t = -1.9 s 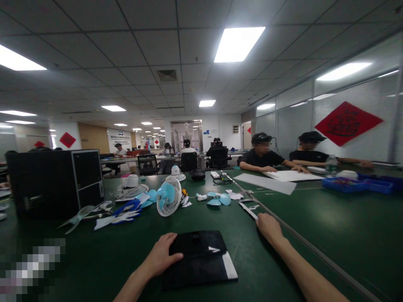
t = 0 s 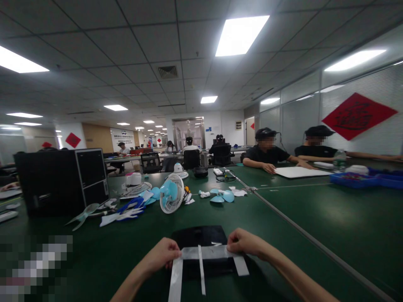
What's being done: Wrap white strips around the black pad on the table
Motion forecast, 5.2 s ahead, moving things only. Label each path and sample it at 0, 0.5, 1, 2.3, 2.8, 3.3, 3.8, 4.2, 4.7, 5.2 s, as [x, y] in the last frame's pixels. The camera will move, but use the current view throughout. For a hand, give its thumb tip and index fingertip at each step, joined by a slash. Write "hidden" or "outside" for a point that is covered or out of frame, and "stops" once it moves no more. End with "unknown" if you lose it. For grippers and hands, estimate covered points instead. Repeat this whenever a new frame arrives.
left hand: [185, 253]/[181, 259] [183, 251]/[180, 255] [181, 254]/[180, 256] [183, 256]/[201, 255] [184, 257]/[201, 256] [183, 257]/[201, 254] [184, 256]/[201, 254] [184, 256]/[201, 254] [180, 256]/[199, 254] [177, 256]/[187, 259]
right hand: [230, 249]/[229, 251] [228, 249]/[227, 252] [227, 249]/[227, 249] [210, 271]/[194, 263] [210, 289]/[194, 270] [209, 295]/[196, 281] [204, 283]/[194, 263] [203, 298]/[195, 269] [205, 287]/[197, 267] [225, 255]/[222, 262]

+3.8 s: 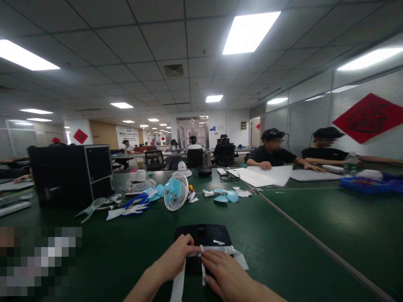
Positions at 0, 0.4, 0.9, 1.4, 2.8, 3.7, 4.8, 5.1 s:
glossy black pad: [204, 249] [204, 249] [204, 249] [204, 249] [202, 250] [300, 248] [306, 250] [306, 250]
white strip with tabs: [205, 251] [204, 250] [205, 250] [205, 251] [204, 251] [287, 240] [291, 244] [289, 240]
left hand: [188, 252]/[205, 252] [188, 252]/[205, 251] [184, 252]/[202, 251] [181, 252]/[191, 255] [154, 232]/[156, 230] [156, 234]/[158, 230] stops
right hand: [208, 279]/[198, 260] [207, 294]/[199, 266] [209, 284]/[201, 264] [229, 254]/[226, 260] [203, 233]/[200, 230] [305, 232]/[306, 237] [321, 269]/[317, 266] [312, 254]/[303, 255]

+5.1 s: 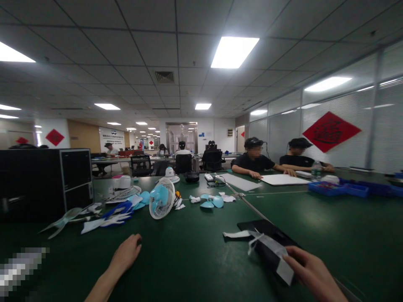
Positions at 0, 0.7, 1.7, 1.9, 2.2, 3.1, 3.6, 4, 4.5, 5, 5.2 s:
glossy black pad: [277, 248] [277, 248] [277, 252] [278, 259] [264, 263] [179, 268] [181, 263] stops
white strip with tabs: [264, 241] [234, 211] [234, 215] [234, 215] [234, 215] [234, 215] [234, 215] [232, 213] [241, 210] [228, 198] [205, 207]
left hand: [139, 246]/[141, 242] [140, 246]/[142, 242] [140, 246]/[143, 242] [140, 245]/[143, 241] [141, 245]/[143, 241] [164, 255]/[161, 237] [163, 257]/[161, 238] [163, 255]/[160, 237] [164, 255]/[160, 237] [164, 256]/[160, 237] [161, 244]/[159, 233]
right hand: [283, 252]/[277, 254] [238, 216]/[237, 219] [288, 236]/[285, 238] [296, 244]/[295, 248] [276, 252]/[273, 250] [188, 249]/[185, 236] [201, 255]/[200, 236] [231, 222]/[234, 217] [249, 216]/[248, 219] [237, 209]/[234, 209] [224, 219]/[221, 222]

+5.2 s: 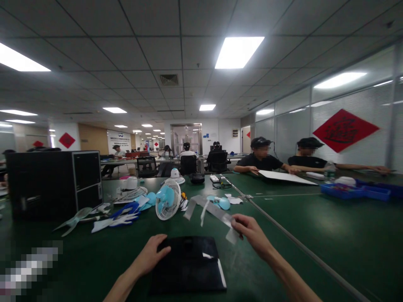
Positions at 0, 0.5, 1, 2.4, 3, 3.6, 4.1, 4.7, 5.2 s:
white strip with tabs: [212, 209] [192, 237] [189, 241] [188, 266] stops
left hand: [168, 245]/[166, 235] [165, 229]/[170, 239] [170, 237]/[171, 240] [168, 266]/[165, 268] [174, 266]/[187, 269] [176, 265]/[187, 270] [175, 267]/[185, 271] [172, 268]/[180, 273] [167, 267]/[171, 269]
right hand: [232, 222]/[228, 225] [218, 245]/[215, 248] [217, 246]/[213, 246] [217, 265]/[213, 263] [212, 263]/[208, 262] outside/[181, 284] outside/[180, 295] [192, 294]/[183, 275] [211, 269]/[210, 276]

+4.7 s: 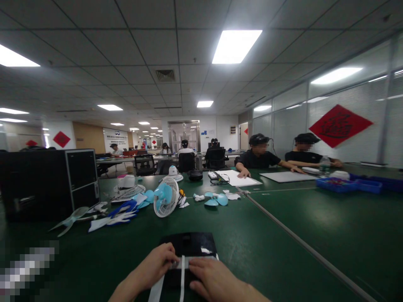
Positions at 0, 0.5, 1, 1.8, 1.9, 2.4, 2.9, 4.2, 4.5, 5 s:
glossy black pad: [187, 260] [187, 260] [187, 260] [187, 260] [187, 260] [187, 260] [186, 260] [283, 247] [291, 251] [298, 252]
white strip with tabs: [186, 262] [187, 263] [187, 262] [187, 262] [187, 262] [187, 262] [184, 263] [273, 238] [281, 243] [285, 245]
left hand: [170, 264]/[179, 269] [166, 263]/[170, 265] [162, 265]/[165, 266] [158, 269]/[164, 266] [158, 269]/[163, 266] [156, 270]/[163, 265] [150, 244]/[150, 247] [147, 247]/[147, 247] stops
right hand: [191, 289]/[182, 270] [209, 264]/[208, 271] [218, 263]/[214, 262] [219, 264]/[214, 263] [219, 263]/[214, 263] [219, 262]/[214, 262] [203, 245]/[197, 240] [286, 230]/[286, 233] [295, 235]/[298, 241] [310, 267]/[316, 272]

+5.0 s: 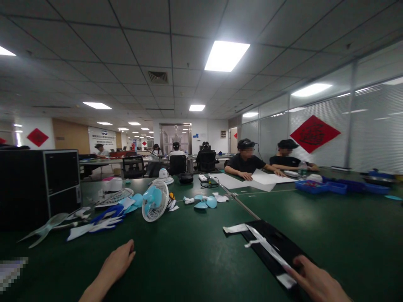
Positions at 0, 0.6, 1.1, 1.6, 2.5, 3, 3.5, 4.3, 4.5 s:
glossy black pad: [275, 249] [275, 249] [275, 249] [275, 249] [277, 248] [258, 243] [193, 268] [181, 271] [182, 270]
white strip with tabs: [264, 242] [265, 239] [243, 198] [237, 204] [230, 213] stops
left hand: [134, 253]/[134, 254] [133, 253]/[134, 253] [133, 253]/[134, 252] [134, 253]/[134, 253] [134, 254]/[135, 252] [134, 252]/[134, 251] [140, 248]/[139, 250] [164, 268]/[162, 244] [161, 267]/[160, 244]
right hand: [288, 263]/[293, 267] [286, 253]/[280, 255] [248, 208]/[248, 207] unknown

